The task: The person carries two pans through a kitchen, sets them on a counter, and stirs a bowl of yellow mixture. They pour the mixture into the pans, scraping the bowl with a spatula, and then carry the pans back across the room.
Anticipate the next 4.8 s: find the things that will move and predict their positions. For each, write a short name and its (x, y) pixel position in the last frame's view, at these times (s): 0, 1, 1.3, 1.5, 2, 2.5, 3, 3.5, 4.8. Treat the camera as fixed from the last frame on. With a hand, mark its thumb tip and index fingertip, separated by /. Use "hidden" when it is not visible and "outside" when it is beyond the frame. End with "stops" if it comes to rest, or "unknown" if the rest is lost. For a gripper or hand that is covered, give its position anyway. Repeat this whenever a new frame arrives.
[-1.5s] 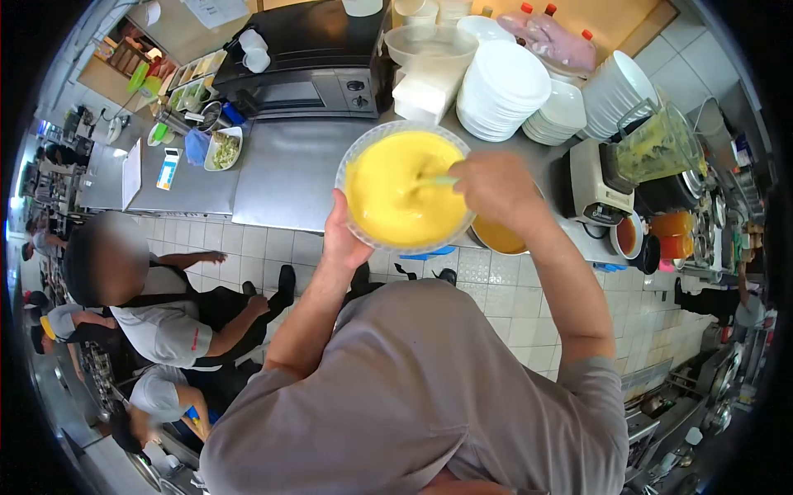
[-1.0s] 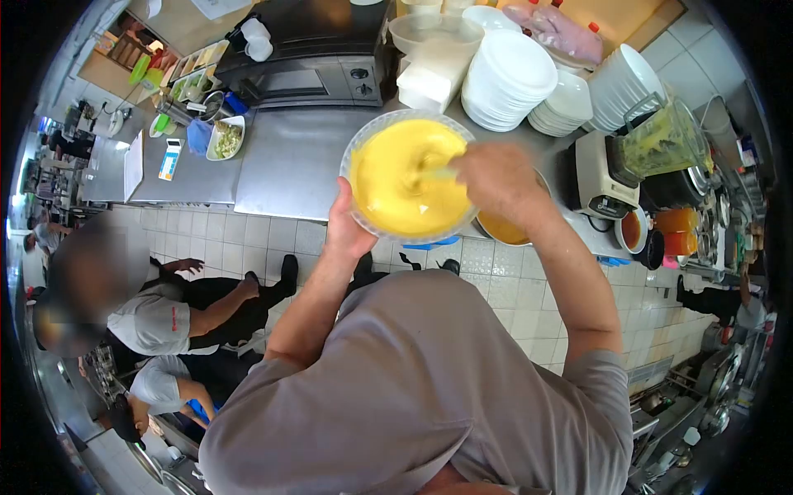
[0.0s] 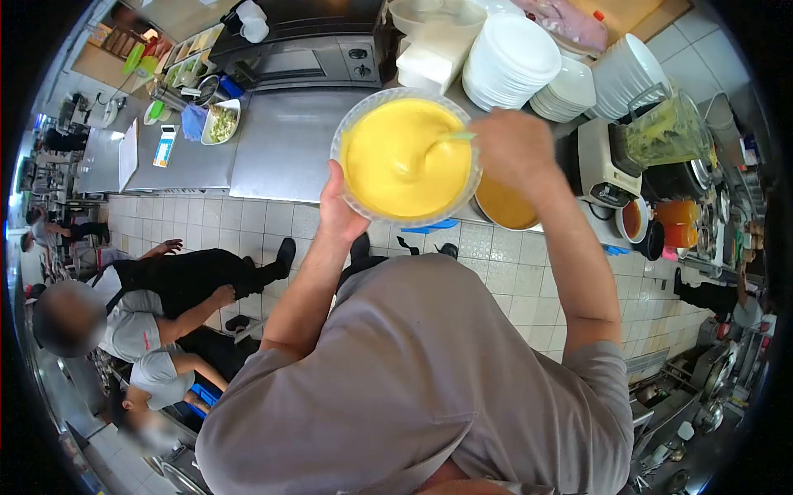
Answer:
clear plastic mixing bowl: (406, 157) (400, 157) (373, 159) (337, 172) (290, 192) (305, 163) (310, 157) stops
light green spatula: (451, 137) (457, 140) (413, 158) (372, 169) (314, 167) (312, 147) (316, 140) stops
left hand: (327, 155)/(375, 141) (321, 158)/(370, 142) (298, 174)/(341, 152) (270, 198)/(306, 172) (243, 222)/(267, 197) (250, 197)/(282, 176) (274, 224)/(267, 225) (278, 192)/(284, 182) (246, 179)/(254, 172)
right hand: (481, 149)/(474, 143) (485, 144)/(479, 141) (442, 156)/(435, 152) (399, 164)/(396, 162) (333, 160)/(327, 157) (331, 143)/(331, 140) (335, 135)/(335, 135) (331, 141)/(334, 140) (333, 147)/(336, 144)

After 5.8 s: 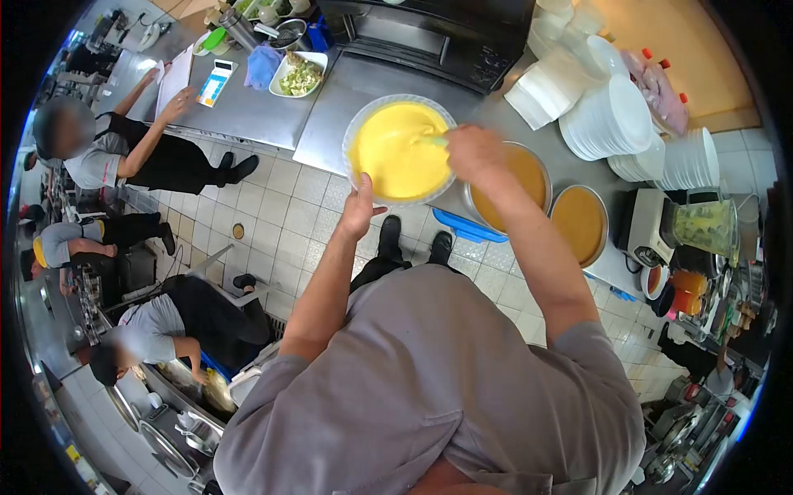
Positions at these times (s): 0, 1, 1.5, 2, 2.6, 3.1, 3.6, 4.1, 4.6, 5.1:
clear plastic mixing bowl: (401, 150) (379, 166) (380, 171) (417, 151) (477, 157) (488, 159) (498, 162) (507, 165) (481, 157) (494, 168)
light green spatula: (432, 140) (416, 152) (428, 164) (465, 162) (513, 156) (530, 172) (532, 181) (537, 182) (578, 203) (556, 213)
left hand: (364, 168)/(370, 171) (325, 180)/(355, 165) (321, 181)/(358, 165) (346, 153)/(390, 141) (408, 137)/(450, 136) unknown
right hand: (456, 154)/(448, 150) (434, 163)/(429, 162) (441, 158)/(437, 155) (496, 157)/(489, 153) (547, 172)/(541, 166) (561, 191)/(553, 184) (570, 190)/(564, 182) (574, 196)/(567, 185) (597, 231)/(598, 222) (573, 233)/(574, 226)

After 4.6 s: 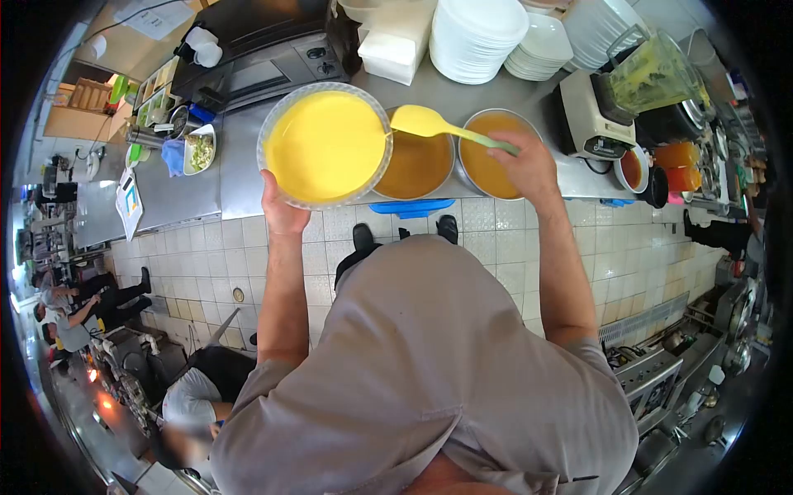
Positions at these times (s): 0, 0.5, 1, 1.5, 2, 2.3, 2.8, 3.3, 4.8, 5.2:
light green spatula: (454, 130) (448, 152) (457, 155) (454, 154) (461, 139) (468, 133) (442, 154) (448, 144) (437, 168) (441, 167)
right hand: (492, 147)/(492, 136) (479, 163)/(479, 155) (485, 167)/(486, 157) (484, 166)/(482, 157) (497, 159)/(497, 148) (504, 154)/(505, 142) (474, 169)/(476, 159) (486, 161)/(485, 152) (497, 185)/(487, 179) (476, 192)/(476, 187)

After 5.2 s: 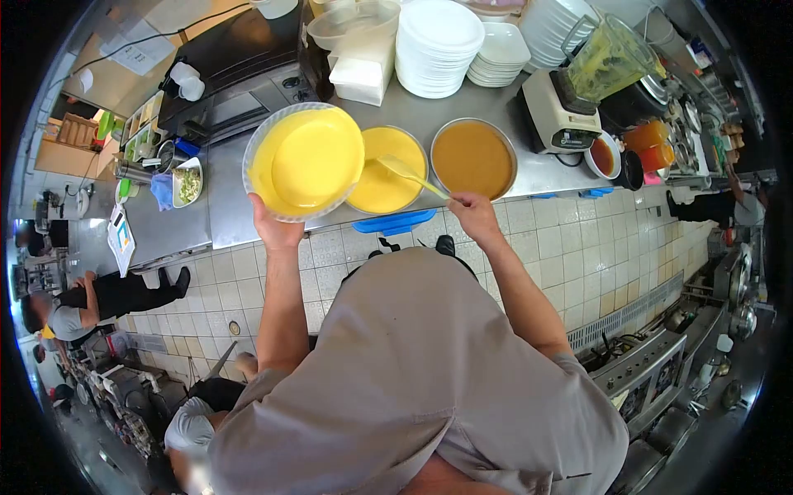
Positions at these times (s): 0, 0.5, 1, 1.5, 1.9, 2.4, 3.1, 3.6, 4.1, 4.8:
clear plastic mixing bowl: (304, 161) (315, 166) (329, 167) (346, 169) (383, 161) (447, 146) (500, 130) (551, 132) (580, 132) (588, 132)
light green spatula: (415, 178) (437, 168) (492, 144) (488, 143) (502, 148) (518, 171) (524, 172) stops
left hand: (249, 189)/(275, 162) (266, 206)/(288, 171) unknown
right hand: (451, 198)/(451, 194) (469, 183)/(465, 189) (522, 163)/(518, 159) (517, 161)/(512, 158) (529, 172)/(524, 170) (542, 185)/(541, 176) (544, 187)/(544, 180) (549, 189)/(550, 179) stops

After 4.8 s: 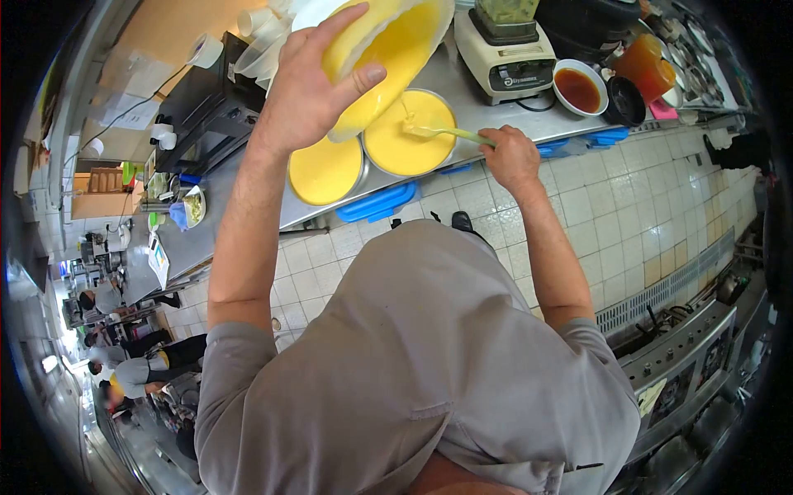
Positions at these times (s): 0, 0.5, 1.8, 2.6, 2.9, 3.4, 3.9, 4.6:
clear plastic mixing bowl: (384, 59) (373, 71) (376, 92) (382, 91) (381, 92) (375, 94) (364, 85) (335, 65)
light green spatula: (450, 131) (430, 92) (414, 109) (419, 113) (419, 113) (422, 112) (417, 88) (405, 68)
left hand: (385, 71)/(362, 7) (369, 72)/(350, 24) (370, 97)/(356, 53) (365, 98)/(355, 51) (365, 98)/(353, 53) (354, 102)/(347, 57) (351, 82)/(336, 38) (323, 53)/outside
right hand: (485, 145)/(484, 132) (482, 111)/(478, 97) (464, 130)/(456, 116) (477, 139)/(466, 119) (476, 138)/(465, 118) (473, 131)/(462, 114) (466, 105)/(459, 91) (462, 90)/(456, 73)

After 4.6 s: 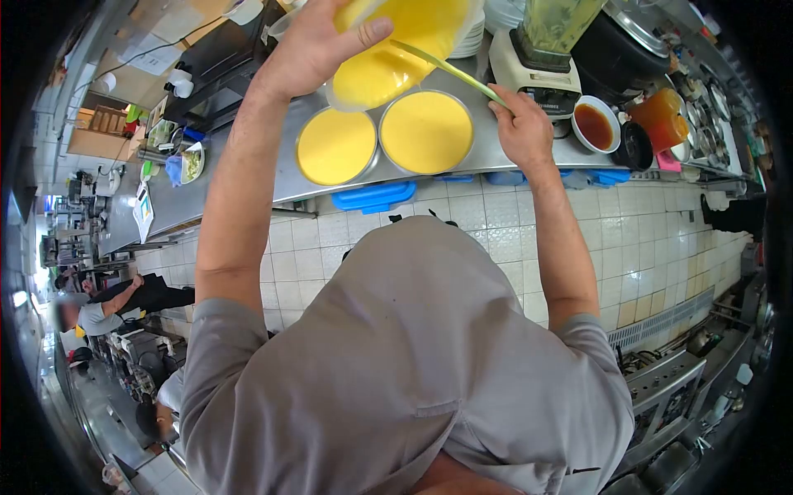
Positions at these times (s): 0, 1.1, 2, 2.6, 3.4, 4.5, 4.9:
clear plastic mixing bowl: (399, 43) (397, 81) (400, 75) (405, 77) stops
light green spatula: (446, 68) (438, 87) (452, 76) (446, 82) (438, 69) (434, 80) (446, 96)
left hand: (395, 28)/outside (369, 45)/(377, 30) (374, 42)/(382, 30) (389, 45)/(394, 30) (376, 42)/(388, 33) (385, 47)/(389, 28) (386, 56)/(386, 28)
right hand: (495, 101)/(492, 85) (486, 115)/(479, 99) (496, 86)/(495, 85) (488, 91)/(489, 93) (470, 98)/(468, 96) (468, 100)/(469, 96) (479, 122)/(476, 126)

